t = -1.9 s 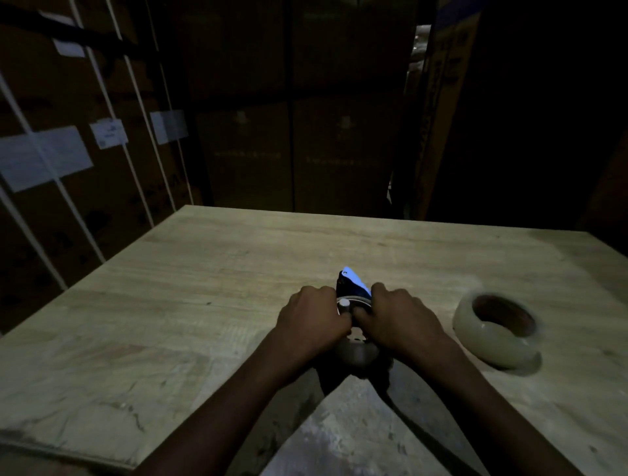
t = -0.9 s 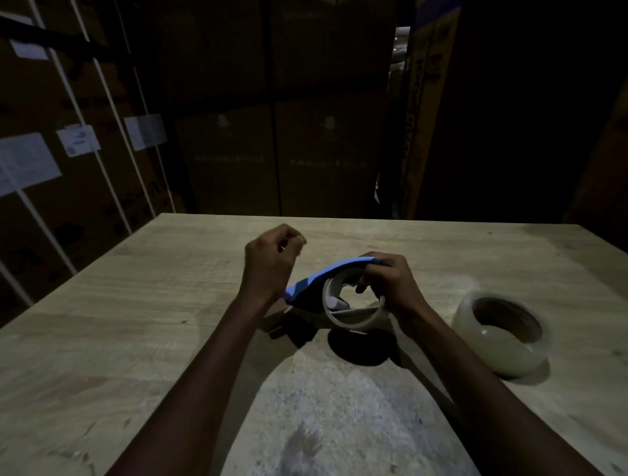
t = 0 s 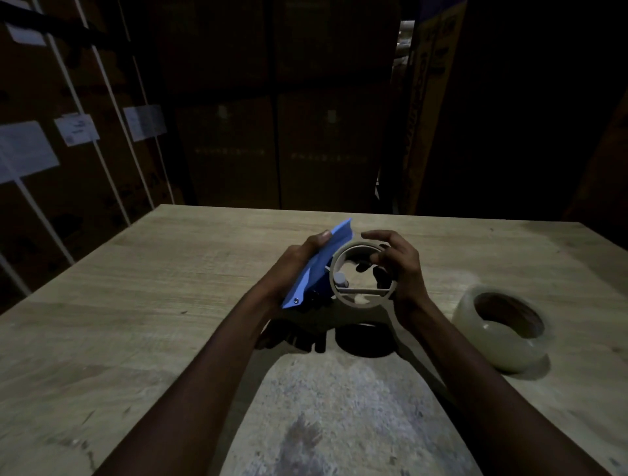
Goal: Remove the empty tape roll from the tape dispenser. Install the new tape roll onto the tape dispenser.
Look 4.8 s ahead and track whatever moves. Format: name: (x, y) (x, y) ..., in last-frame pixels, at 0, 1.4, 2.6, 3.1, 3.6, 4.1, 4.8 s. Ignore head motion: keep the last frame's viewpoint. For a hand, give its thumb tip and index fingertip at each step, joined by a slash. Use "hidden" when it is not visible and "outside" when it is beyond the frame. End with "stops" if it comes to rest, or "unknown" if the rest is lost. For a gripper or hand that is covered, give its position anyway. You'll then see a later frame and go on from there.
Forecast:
blue tape dispenser: (324, 272) (297, 250) (312, 277) (330, 288) (354, 311) (346, 302) (346, 302)
empty cardboard tape core: (362, 274) (358, 247) (385, 250) (379, 253) (385, 251) stops
full roll of clear tape: (502, 328) (502, 328) (502, 328) (502, 328) (502, 328) (487, 328) (487, 314)
left hand: (331, 235)/(341, 250) (299, 228)/(283, 250) (318, 254)/(312, 261) (324, 260)/(321, 274) (355, 266)/(357, 261) (469, 301)/(460, 267) (470, 299)/(471, 293)
right hand: (371, 254)/(360, 240) (381, 236)/(355, 248) (383, 263)/(382, 252) (386, 243)/(388, 231) (361, 259)/(359, 262) (481, 280)/(482, 273) (471, 314)/(486, 320)

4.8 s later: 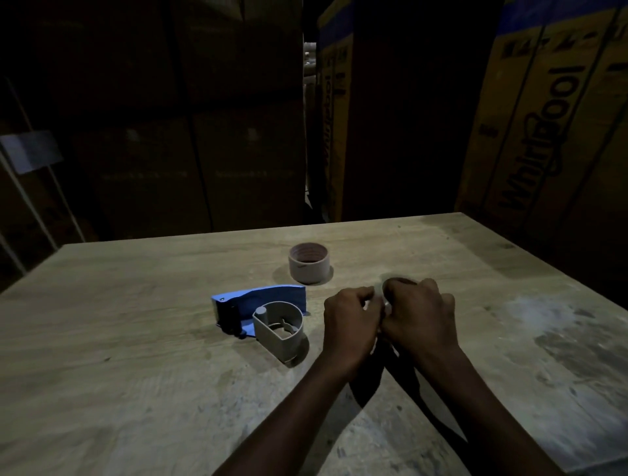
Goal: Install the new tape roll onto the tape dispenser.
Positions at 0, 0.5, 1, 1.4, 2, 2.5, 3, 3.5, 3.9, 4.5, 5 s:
blue tape dispenser: (263, 314) (263, 314) (248, 311) (252, 299) (234, 290) stops
full roll of clear tape: (392, 299) (287, 249) (244, 238) (243, 242) (253, 248) (293, 251) (295, 249) (289, 245) (279, 270) stops
left hand: (377, 290)/(378, 285) (265, 248)/(262, 243) (220, 240)/(213, 232) (219, 241)/(212, 234) (234, 246)/(221, 238) (272, 258)/(261, 241) (254, 256)/(257, 244) (230, 248)/(236, 243) (213, 262)/(217, 260) (213, 278)/(212, 261) (215, 278)/(211, 265)
right hand: (380, 302)/(389, 305) (277, 261)/(284, 241) (256, 327)/(255, 281) (271, 318)/(265, 279) (288, 259)/(304, 233) (281, 278)/(286, 264) (284, 277)/(292, 260) (282, 263)/(290, 236) (270, 295)/(276, 274) stops

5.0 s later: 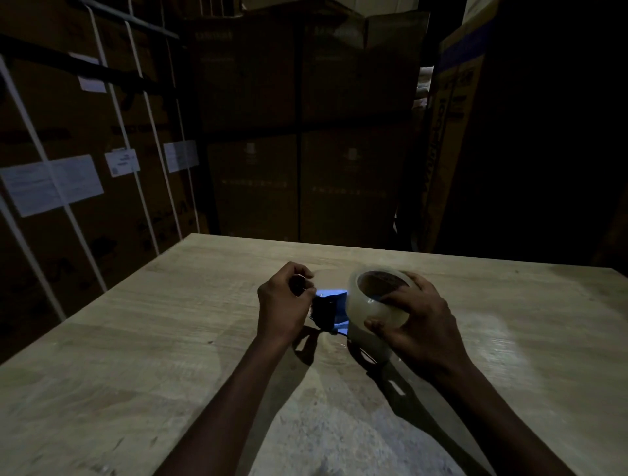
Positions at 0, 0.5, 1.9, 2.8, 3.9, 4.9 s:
full roll of clear tape: (380, 298) (378, 300) (369, 309) (368, 315) (366, 320) (366, 330)
left hand: (312, 290)/(311, 276) (314, 296)/(311, 281) (315, 296)/(315, 291) (318, 292)/(315, 294) (314, 311)/(312, 311) (310, 320)/(310, 321)
right hand: (369, 325)/(377, 301) (368, 327)/(373, 302) (353, 332)/(361, 310) (350, 337)/(363, 314) (346, 340)/(357, 307) (348, 350)/(362, 322)

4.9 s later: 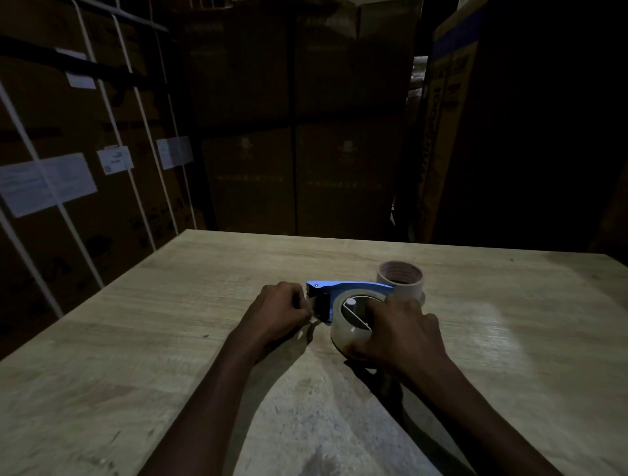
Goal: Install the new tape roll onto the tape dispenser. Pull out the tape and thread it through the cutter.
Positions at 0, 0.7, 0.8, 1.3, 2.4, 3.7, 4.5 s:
full roll of clear tape: (360, 320) (363, 327) (367, 329) (366, 325) (377, 318) stops
left hand: (305, 312)/(304, 313) (302, 311)/(298, 313) (304, 311)/(298, 313) (305, 314)/(299, 316) (313, 303)/(310, 303) (312, 302)/(309, 304) (317, 297)/(317, 292)
right hand: (342, 340)/(356, 312) (371, 308)/(366, 284) (373, 307)/(372, 288) (342, 306)/(369, 315) (343, 316)/(359, 310) (349, 315)/(360, 308) (350, 314)/(363, 308)

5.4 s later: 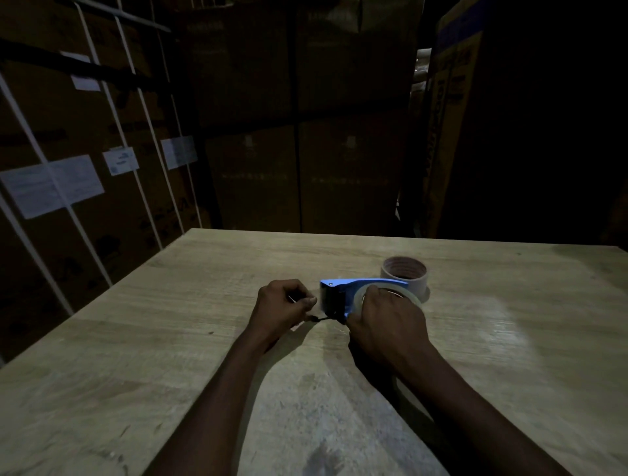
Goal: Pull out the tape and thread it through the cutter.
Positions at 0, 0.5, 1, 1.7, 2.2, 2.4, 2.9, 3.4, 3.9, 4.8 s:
left hand: (313, 301)/(314, 303) (317, 292)/(314, 298) (315, 309)/(314, 312) (319, 289)/(318, 289) (319, 288)/(318, 288) (318, 288)/(318, 288) (319, 288)/(318, 287) (322, 294)/(323, 287) (321, 304)/(322, 298) (320, 309)/(323, 307)

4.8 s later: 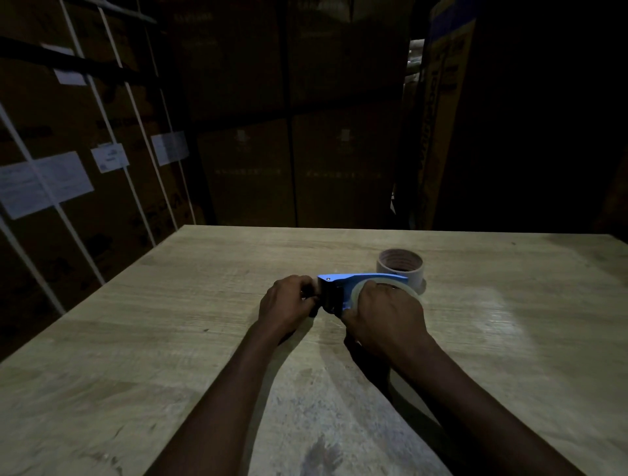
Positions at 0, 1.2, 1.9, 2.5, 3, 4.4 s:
blue tape dispenser: (347, 292) (353, 293) (341, 281) (352, 269) (349, 268) (357, 311)
full roll of clear tape: (385, 309) (383, 316) (347, 305) (349, 304) (347, 303) (382, 296)
left hand: (316, 304)/(319, 302) (319, 295)/(319, 283) (327, 255)/(314, 264) (336, 256)/(319, 238) (333, 257)/(322, 241) (312, 223)/(282, 179)
right hand: (343, 303)/(362, 309) (383, 290)/(387, 277) (359, 294)/(364, 279) (348, 270)/(358, 284) (350, 270)/(350, 282) (363, 219)/(374, 202)

